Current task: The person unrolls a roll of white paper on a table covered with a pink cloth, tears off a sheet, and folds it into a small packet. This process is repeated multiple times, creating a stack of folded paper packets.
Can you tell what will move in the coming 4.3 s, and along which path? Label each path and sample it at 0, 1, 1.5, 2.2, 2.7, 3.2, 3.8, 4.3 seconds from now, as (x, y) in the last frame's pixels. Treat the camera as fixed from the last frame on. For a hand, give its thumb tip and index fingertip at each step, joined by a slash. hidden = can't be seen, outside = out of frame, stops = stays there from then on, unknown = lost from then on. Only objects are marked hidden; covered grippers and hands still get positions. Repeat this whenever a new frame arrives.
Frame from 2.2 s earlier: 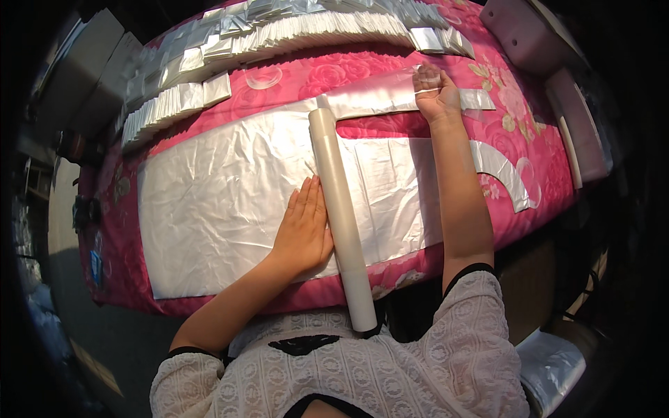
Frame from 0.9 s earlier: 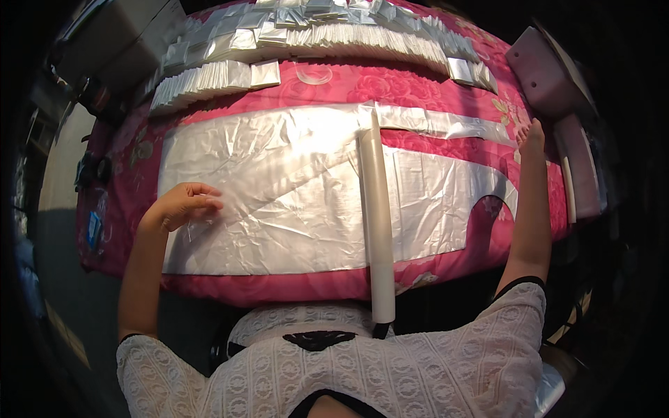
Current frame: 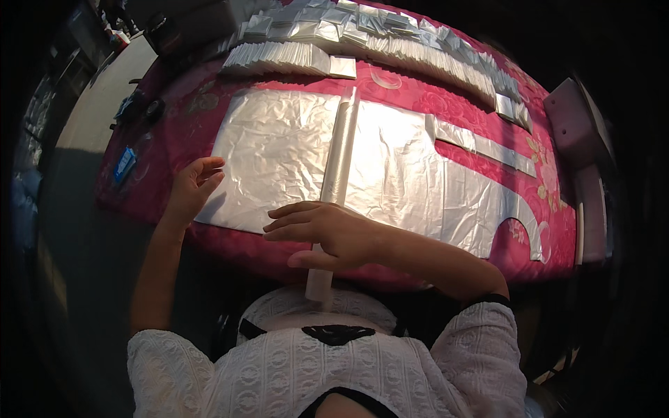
long off-white tube: (332, 196) (293, 178) (299, 181) (316, 195) (261, 186) (224, 183) (246, 165) (274, 148)
thin translucent white plastic sheet: (287, 162) (256, 148) (265, 150) (273, 170) (239, 167) (222, 174) (241, 141) (275, 127)
left hand: (220, 174)/(222, 160) (212, 173)/(208, 167) (255, 140)/(266, 147) (259, 189)/(259, 171) (214, 233)/(214, 210) (233, 252)/(202, 221) (245, 252)/(263, 236) (261, 211)/(270, 204)
right hand: (290, 262)/(274, 231) (239, 206)/(243, 191) (304, 235)/(286, 203) (339, 232)/(325, 194) (271, 175)/(259, 147) (213, 161)/(211, 124) (225, 114)/(230, 112) (254, 132)/(268, 124)

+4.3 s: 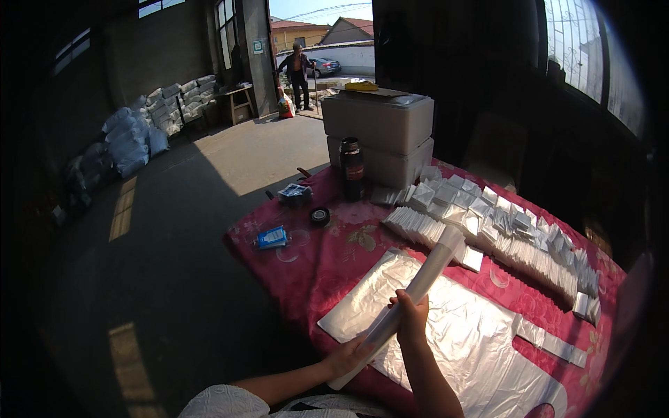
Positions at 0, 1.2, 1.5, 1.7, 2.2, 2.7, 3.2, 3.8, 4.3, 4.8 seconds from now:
long off-white tube: (402, 305) (372, 355) (371, 364) (366, 372) (368, 381) (439, 357) (432, 357) (481, 351) (460, 316) (465, 355)
thin translucent white plastic sheet: (413, 293) (388, 347) (394, 351) (417, 346) (463, 346) (449, 334) (445, 334) (437, 346) (433, 353) (457, 389)
left hand: (373, 344)/(377, 341) (333, 385)/(335, 386) (345, 383)/(342, 388) (339, 387)/(335, 392) (303, 372)/(319, 363) (399, 405)/(426, 381) (389, 416)/(417, 390) (397, 407)/(424, 376) outside/(426, 393) (401, 416)/(436, 387)
right hand: (400, 291)/(408, 288) (430, 311)/(431, 317) (440, 316)/(441, 319) (471, 309)/(473, 315) (514, 309)/(513, 313) (471, 302)/(472, 306) (446, 353)/(454, 330) (485, 368)/(491, 346) (465, 326)/(462, 308) (476, 364)/(476, 357)

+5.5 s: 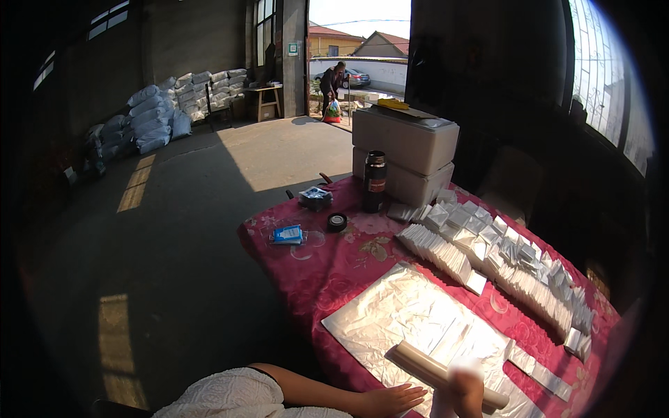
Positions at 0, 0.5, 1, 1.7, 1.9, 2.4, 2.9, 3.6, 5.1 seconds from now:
long off-white tube: (447, 377) (458, 367) (474, 358) (483, 356) (485, 367) (449, 364) (478, 337) stops
thin translucent white plastic sheet: (450, 350) (452, 346) (435, 368) (445, 372) (438, 379) (429, 374) (431, 374) (434, 376) (447, 359)
left hand: outside/(419, 400) outside/(423, 402) outside/(422, 399) outside/(422, 404) outside/(422, 412) outside/(410, 417) outside/(402, 417) (385, 412)/(407, 406) (417, 396)/(435, 369)
right hand: (451, 387)/(451, 371) (467, 371)/(468, 358) (475, 369)/(474, 360) (481, 362)/(487, 356) (481, 375)/(483, 364) (454, 376)/(452, 359) (458, 369)/(463, 351) (420, 402)/(421, 387) (434, 384)/(452, 372)

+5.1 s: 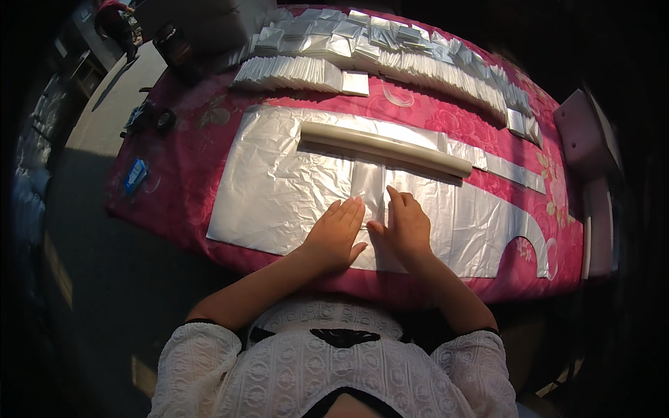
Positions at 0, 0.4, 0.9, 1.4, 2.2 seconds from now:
thin translucent white plastic sheet: (369, 188) (373, 186) (373, 186) (366, 211) (362, 197)
left hand: (365, 248)/(363, 207) (362, 230)/(368, 206) (363, 220)/(362, 214) (347, 251)/(359, 236) (350, 205)/(333, 175)
right hand: (375, 225)/(386, 199) (384, 214)/(376, 197) (387, 207)/(375, 199) (382, 240)/(367, 233) (376, 202)/(380, 211)

